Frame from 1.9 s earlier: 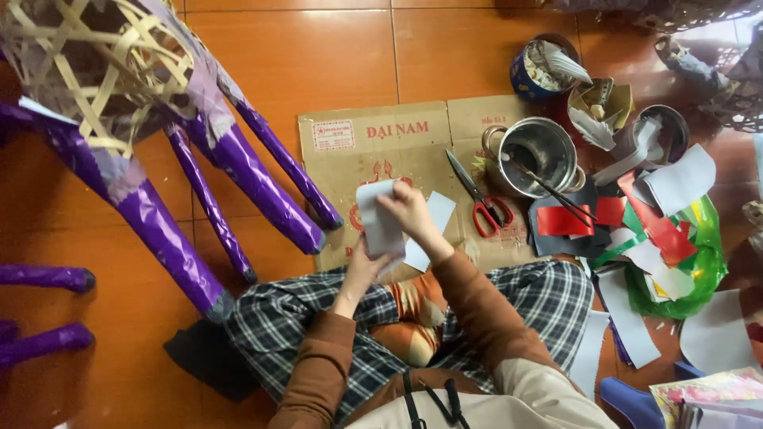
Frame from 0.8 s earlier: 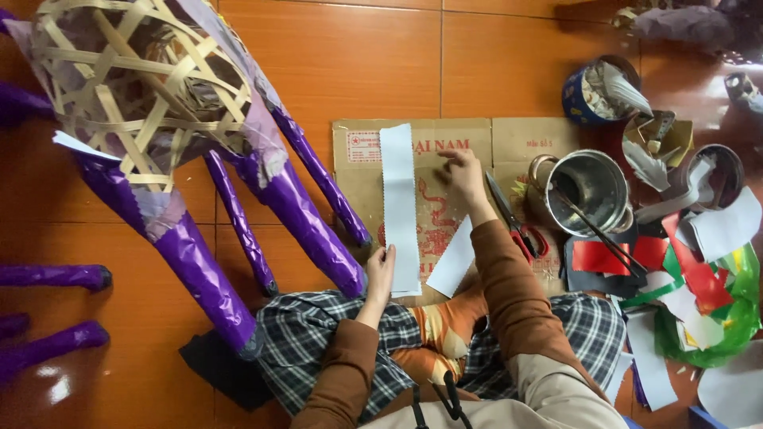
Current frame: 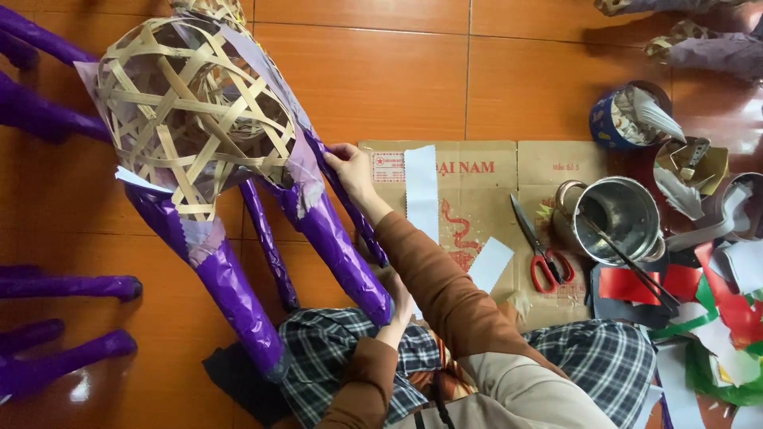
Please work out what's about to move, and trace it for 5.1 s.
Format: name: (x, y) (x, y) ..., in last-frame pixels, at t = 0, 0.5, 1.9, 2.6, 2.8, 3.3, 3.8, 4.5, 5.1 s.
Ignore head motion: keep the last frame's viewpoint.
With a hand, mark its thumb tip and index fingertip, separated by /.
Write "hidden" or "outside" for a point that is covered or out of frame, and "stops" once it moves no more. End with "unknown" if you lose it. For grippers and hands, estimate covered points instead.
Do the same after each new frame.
long paper strip, white with purple reverse: (422, 203) (421, 204) (435, 231) (434, 231) (433, 230) (436, 232) (434, 234) (432, 223) (431, 227)
thin glue brush: (620, 254) (620, 254) (603, 235) (611, 228) (608, 223) (531, 248) (463, 194) (449, 331) (466, 315)
left hand: (409, 276)/(410, 283) (408, 275)/(409, 276) (415, 281)/(404, 270) (415, 277)/(404, 271) (415, 276)/(403, 269) (429, 276)/(408, 271) (429, 285)/(421, 277) (425, 277)/(418, 275) (425, 280)/(423, 278)
right hand: (323, 154)/(326, 145) (323, 147)/(327, 153) (617, 270)/(619, 263) (626, 245)/(627, 246) (612, 241)/(613, 244) (535, 284)/(535, 270) (477, 229)/(476, 214) (472, 365)/(470, 357) (489, 355)/(479, 329)

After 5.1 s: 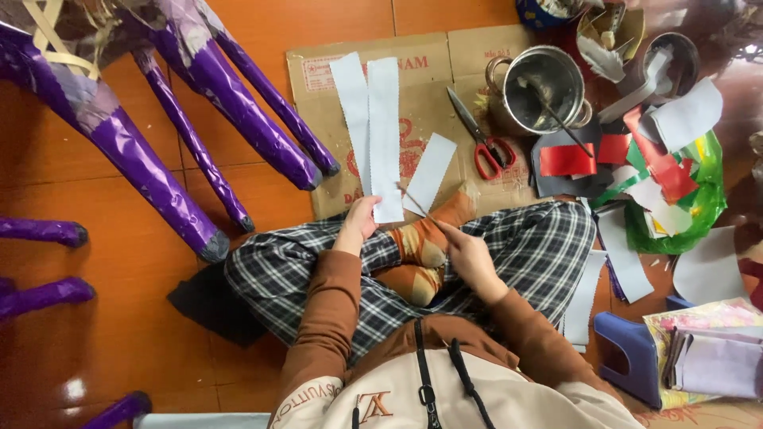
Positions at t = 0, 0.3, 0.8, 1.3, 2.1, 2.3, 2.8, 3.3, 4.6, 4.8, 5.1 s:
long paper strip, white with purple reverse: (384, 141) (385, 141) (383, 145) (383, 148) (386, 138) (387, 135) (391, 152) (422, 177) (280, 148) (258, 143) (204, 162)
thin glue brush: (423, 211) (395, 188) (402, 99) (403, 91) (412, 237) (412, 235) (553, 112) (537, 128) stops
left hand: (385, 194)/(384, 195) (384, 196)/(383, 197) (383, 197)/(379, 195) (384, 197)/(379, 198) (387, 188)/(389, 190) (385, 187)/(389, 189) (399, 205)/(394, 196) (335, 169)/(338, 167) (169, 166)/(204, 139) (168, 179)/(215, 165) (167, 174)/(200, 158)
right hand: (450, 243)/(437, 222) (427, 217)/(411, 199) (423, 135)/(414, 116) (415, 130)/(413, 108) (438, 272)/(428, 261) (442, 273)/(430, 256) (539, 155)/(553, 125) (453, 199)/(450, 205) (318, 134)/(306, 109) (274, 125)/(265, 116) (201, 145)/(203, 152)

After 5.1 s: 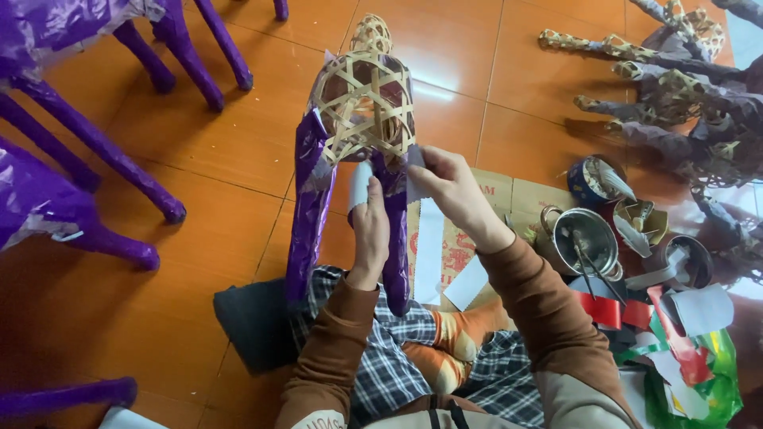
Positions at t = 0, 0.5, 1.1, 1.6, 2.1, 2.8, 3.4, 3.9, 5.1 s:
long paper strip, white with purple reverse: (387, 181) (377, 173) (361, 181) (366, 148) (422, 147) (397, 166) (392, 169) (386, 157) (386, 157)
left hand: (375, 177)/(370, 181) (369, 160)/(357, 183) (353, 169)/(367, 160) (379, 164)/(375, 144) (435, 167)/(427, 119) (415, 198)/(378, 168) (412, 197)/(387, 169) (398, 210)/(367, 183) (430, 275)/(433, 278)
right hand: (406, 168)/(401, 173) (402, 168)/(388, 179) (376, 206)/(381, 185) (398, 207)/(402, 187) (420, 168)/(417, 161) (416, 144)/(415, 158) (413, 149)/(423, 116) (454, 172)/(452, 148) (429, 316)/(434, 293)

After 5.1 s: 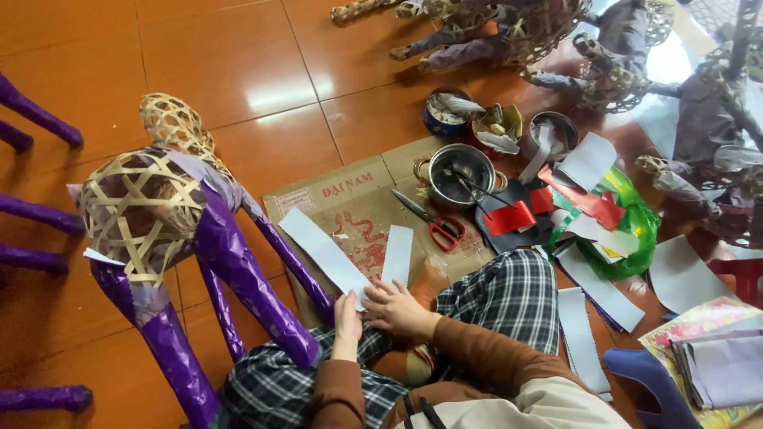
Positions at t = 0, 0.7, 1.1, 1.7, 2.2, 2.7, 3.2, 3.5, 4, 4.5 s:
long paper strip, white with purple reverse: (328, 256) (341, 261) (340, 257) (331, 267) (329, 256) (346, 248) (329, 246) (333, 248) (344, 273) (346, 276)
thin glue brush: (471, 191) (467, 177) (442, 218) (311, 228) (390, 291) (385, 318) (389, 311) (397, 308) (356, 261) (333, 236)
left hand: (354, 285)/(360, 285) (372, 292)/(356, 279) (366, 286)/(358, 281) (368, 295)/(364, 286) (369, 292)/(365, 287) (356, 285)/(354, 277) (350, 277)/(353, 279) (350, 285)/(353, 286) (372, 299)/(374, 296) (371, 303)/(371, 305)
right hand: (367, 326)/(360, 303) (478, 198)/(475, 184) (451, 226)/(450, 217) (348, 239)/(332, 232) (436, 301)/(418, 299) (426, 342)/(413, 333) (426, 338)/(415, 327) (433, 334)/(423, 322) (387, 284)/(375, 269) (358, 252)/(347, 241)

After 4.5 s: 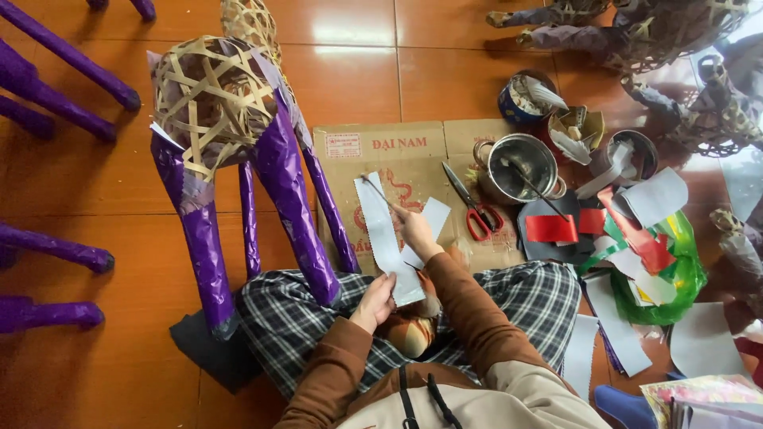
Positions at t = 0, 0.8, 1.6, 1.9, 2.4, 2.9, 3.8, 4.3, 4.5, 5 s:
long paper strip, white with purple reverse: (384, 238) (384, 237) (400, 221) (406, 236) (247, 376) (246, 317) (232, 152) (221, 157) (215, 151) (224, 149)
thin glue brush: (381, 194) (432, 206) (525, 194) stops
left hand: (395, 271)/(392, 272) (402, 277)/(402, 272) (409, 237)/(405, 231) (408, 251)/(411, 259) (139, 415)/(143, 378) (201, 291)/(185, 293) (159, 167)/(152, 165) (131, 171)/(139, 184) (130, 174)/(134, 206) (187, 162)/(184, 176)
right hand: (398, 218)/(390, 204) (431, 200)/(427, 195) (431, 266)/(428, 244) (440, 263)/(433, 260) (371, 356)/(370, 351) (266, 346)/(264, 345) (286, 103)/(285, 106) (270, 89)/(257, 76) (262, 86)/(244, 63) (253, 109)/(239, 104)

